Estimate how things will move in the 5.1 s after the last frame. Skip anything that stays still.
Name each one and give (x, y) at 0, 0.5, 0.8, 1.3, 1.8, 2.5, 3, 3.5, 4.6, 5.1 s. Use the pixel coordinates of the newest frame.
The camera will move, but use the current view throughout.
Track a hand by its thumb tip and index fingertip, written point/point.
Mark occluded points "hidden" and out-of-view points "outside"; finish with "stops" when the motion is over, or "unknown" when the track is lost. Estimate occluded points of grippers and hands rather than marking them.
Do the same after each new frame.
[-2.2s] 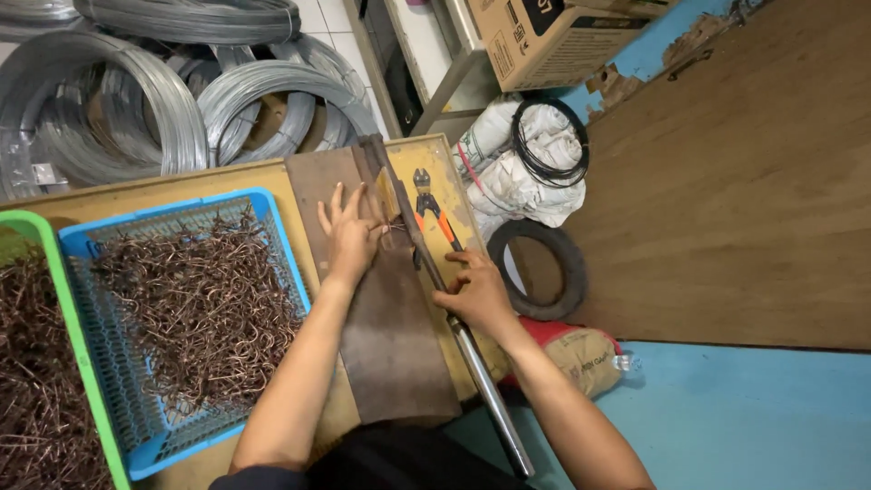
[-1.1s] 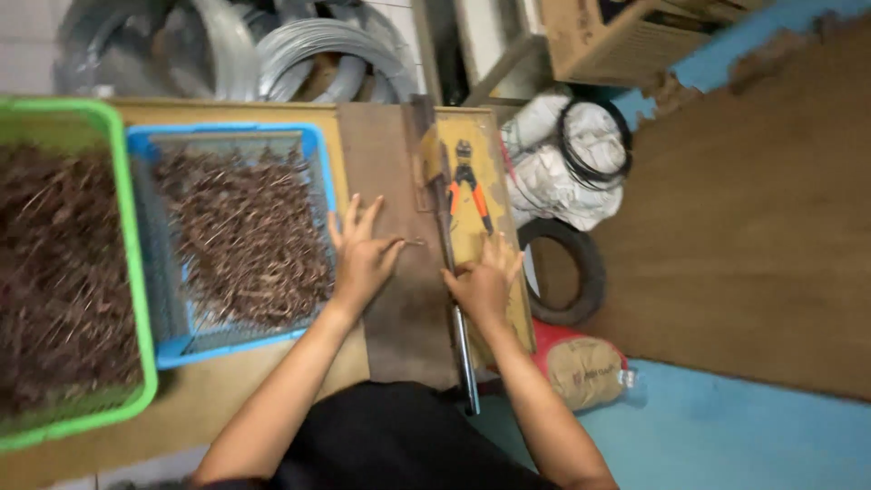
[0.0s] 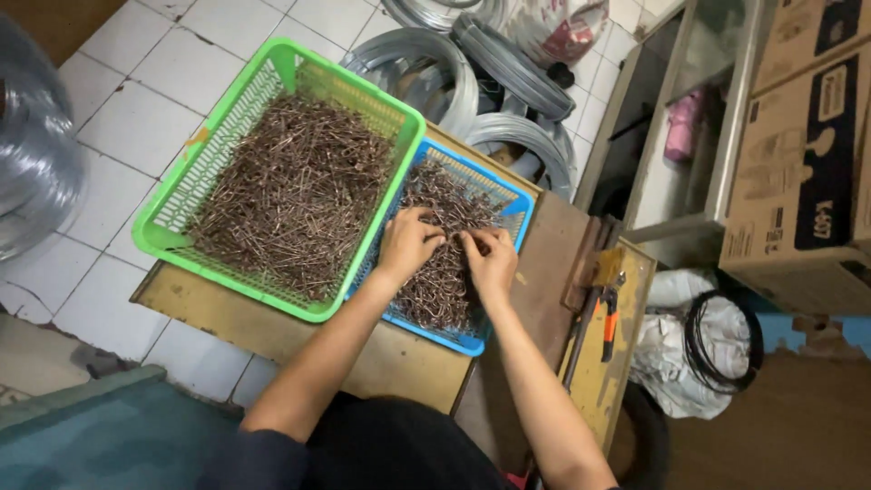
metal bender lever with chrome handle: (573, 357) (573, 357) (573, 357) (573, 357) (573, 357) (582, 365) (576, 371) (610, 376) (602, 372) (586, 365)
copper wire loop piece: hidden (346, 210) (320, 220) hidden hidden (556, 269) (583, 271) (571, 270) (590, 275) (595, 275)
left hand: (441, 241)/(443, 235) (313, 245)/(302, 223) (308, 244)/(299, 226) (311, 231)/(296, 209) (368, 238)/(370, 229) (539, 267)/(541, 264) (569, 267)/(568, 265) (556, 267)/(558, 265) (588, 273)/(588, 268) (594, 273)/(594, 268)
right hand: (463, 235)/(470, 231) (321, 224)/(316, 208) (313, 225)/(316, 216) (353, 202)/(357, 197) (408, 226)/(409, 226) (567, 345)/(596, 342) (557, 378)/(565, 384) (595, 376)/(600, 384) (584, 377)/(591, 386) (569, 374)/(575, 387)

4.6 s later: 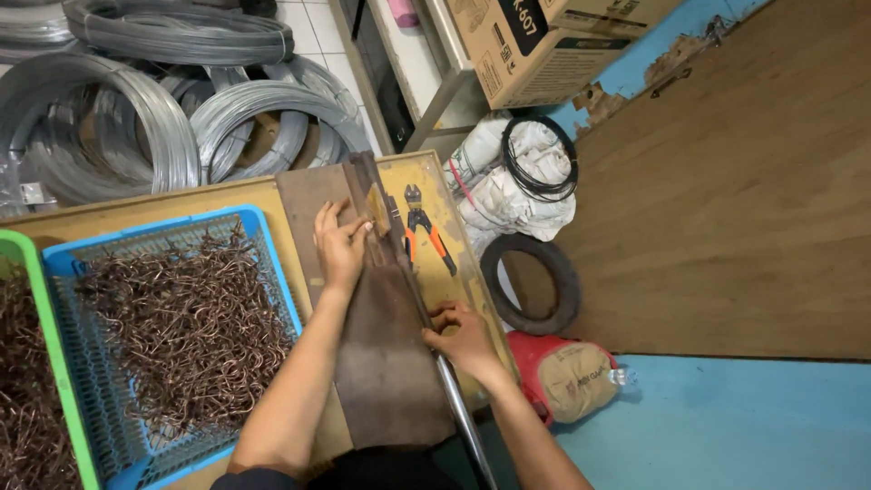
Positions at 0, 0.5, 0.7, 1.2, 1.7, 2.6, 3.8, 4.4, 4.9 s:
metal bender lever with chrome handle: (427, 324) (420, 319) (421, 317) (421, 318) (418, 312) (411, 301) (411, 302) (413, 301) (414, 311)
right hand: (422, 335)/(435, 335) (415, 335)/(431, 336) (415, 329)/(416, 336) (426, 306)/(417, 361) (422, 304)/(423, 355) (417, 309)/(423, 354) (419, 310)/(422, 353) (413, 316)/(413, 362) (413, 314)/(424, 328)

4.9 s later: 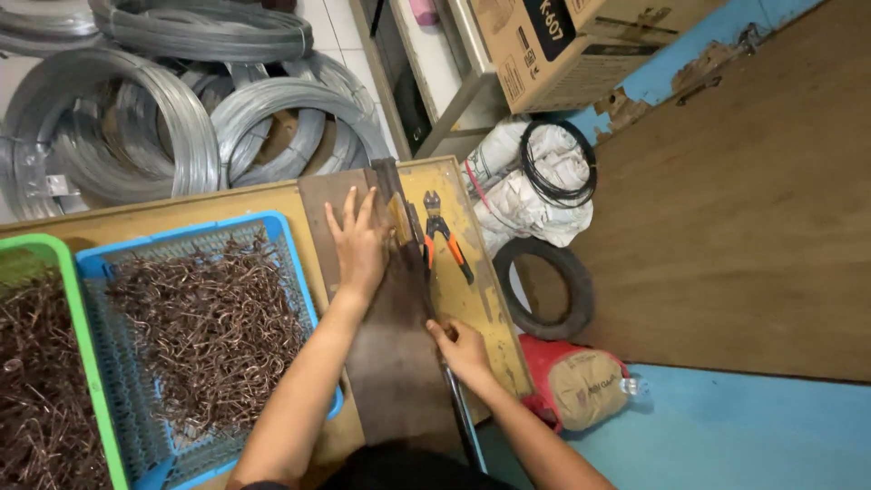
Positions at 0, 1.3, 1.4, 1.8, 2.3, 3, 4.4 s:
metal bender lever with chrome handle: (431, 318) (451, 321) (452, 323) (449, 324) (437, 322) (426, 331) (426, 331)
copper wire loop piece: hidden (402, 245) (400, 246) (401, 250) (389, 275) (295, 338) hidden
left hand: (395, 231)/(392, 227) (396, 252)/(396, 249) (395, 251)/(395, 245) (395, 258)/(393, 253) (377, 281)/(377, 276) (280, 346)/(275, 337) outside
right hand: (430, 322)/(440, 336) (441, 321)/(456, 320) (440, 322)/(457, 322) (437, 324)/(453, 328) (428, 331)/(443, 328) (308, 335)/(309, 323) (65, 431)/(58, 422)

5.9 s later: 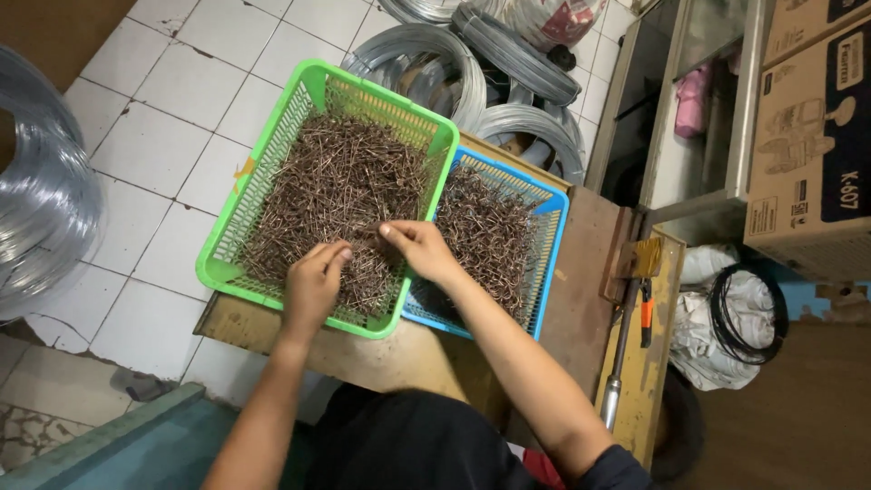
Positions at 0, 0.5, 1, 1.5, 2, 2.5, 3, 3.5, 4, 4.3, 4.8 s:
metal bender lever with chrome handle: (621, 347) (621, 347) (621, 347) (615, 357) (638, 366) (662, 369) (636, 363) (636, 359) (641, 358) (633, 351) (613, 351)
copper wire loop piece: (367, 235) (378, 241) (504, 266) (613, 285) (607, 265) (621, 265) (621, 270) (623, 271) hidden hidden hidden
left hand: (345, 252)/(350, 245) (359, 253)/(351, 228) (487, 270)/(493, 264) (602, 279)/(601, 279) (598, 259)/(597, 259) (613, 263)/(612, 260) (616, 267)/(617, 264) (619, 267)/(617, 264) (622, 268)/(622, 266) (623, 269)/(625, 266) (625, 269)/(630, 264)
right hand: (382, 233)/(375, 228) (396, 232)/(395, 232) (522, 260)/(520, 258) (608, 367)/(612, 373) (627, 377)/(635, 382) (653, 379)/(658, 385) (624, 375)/(632, 386) (640, 365)/(601, 377) (646, 351)/(620, 391) (635, 351)/(607, 390) (617, 361)/(589, 394)

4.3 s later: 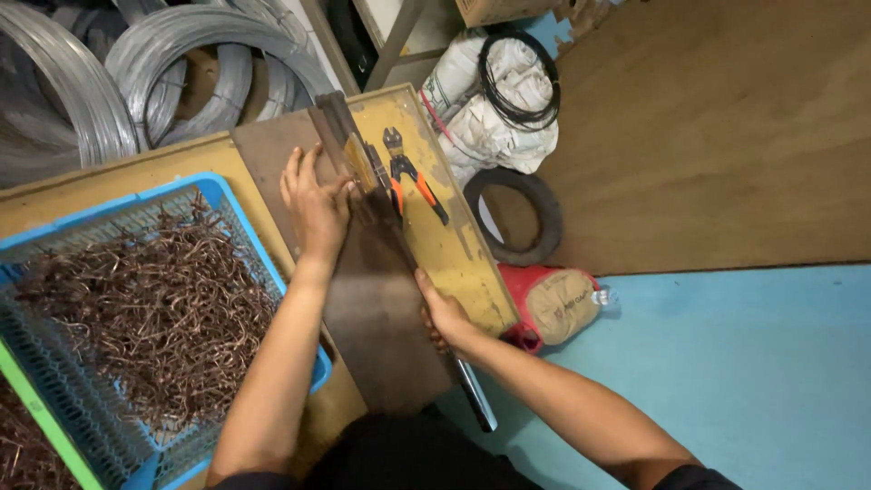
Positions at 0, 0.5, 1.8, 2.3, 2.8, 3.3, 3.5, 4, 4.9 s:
metal bender lever with chrome handle: (416, 272) (411, 269) (406, 262) (406, 263) (410, 270) (416, 279) (426, 279) (444, 268) (412, 277)
copper wire loop piece: hidden hidden hidden hidden hidden hidden hidden (373, 199) (339, 274)
left hand: (352, 188)/(351, 184) (351, 189)/(352, 181) (345, 189)/(353, 184) (352, 180)/(350, 184) (348, 184)/(356, 182) (356, 191)/(352, 189) (355, 193)/(355, 187) (373, 209)/(372, 204) (328, 288)/(321, 283)
right hand: (417, 272)/(423, 324) (419, 280)/(422, 323) (414, 271)/(427, 317) (415, 274)/(426, 321) (416, 274)/(426, 320) (414, 293)/(436, 293) (420, 288)/(444, 294) (432, 271)/(452, 278) (410, 285)/(424, 284)

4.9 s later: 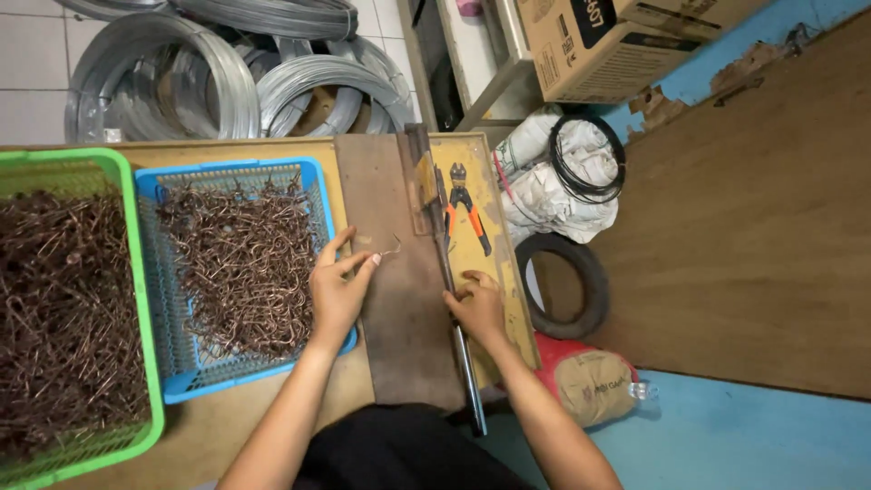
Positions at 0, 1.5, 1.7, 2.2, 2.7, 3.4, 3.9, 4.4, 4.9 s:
metal bender lever with chrome handle: (449, 286) (447, 279) (447, 279) (447, 279) (447, 279) (447, 279) (452, 286) (463, 289) (479, 285)
copper wire loop piece: hidden hidden hidden (60, 363) (172, 341) (382, 288) (407, 207) (405, 197) (412, 196)
left hand: (377, 259)/(373, 254) (157, 358)/(157, 354) (109, 398)/(62, 380) (93, 399)/(52, 386) (154, 342)/(158, 332) (362, 302)/(368, 296) (390, 209)/(390, 207) (388, 201)/(386, 199) (399, 203)/(397, 201)
right hand: (445, 294)/(458, 298) (162, 344)/(153, 336) (117, 380)/(93, 368) (74, 354)/(65, 345) (183, 346)/(189, 337) (397, 272)/(395, 285) (448, 303)/(460, 303) (457, 303)/(471, 302) (474, 289)/(485, 293)

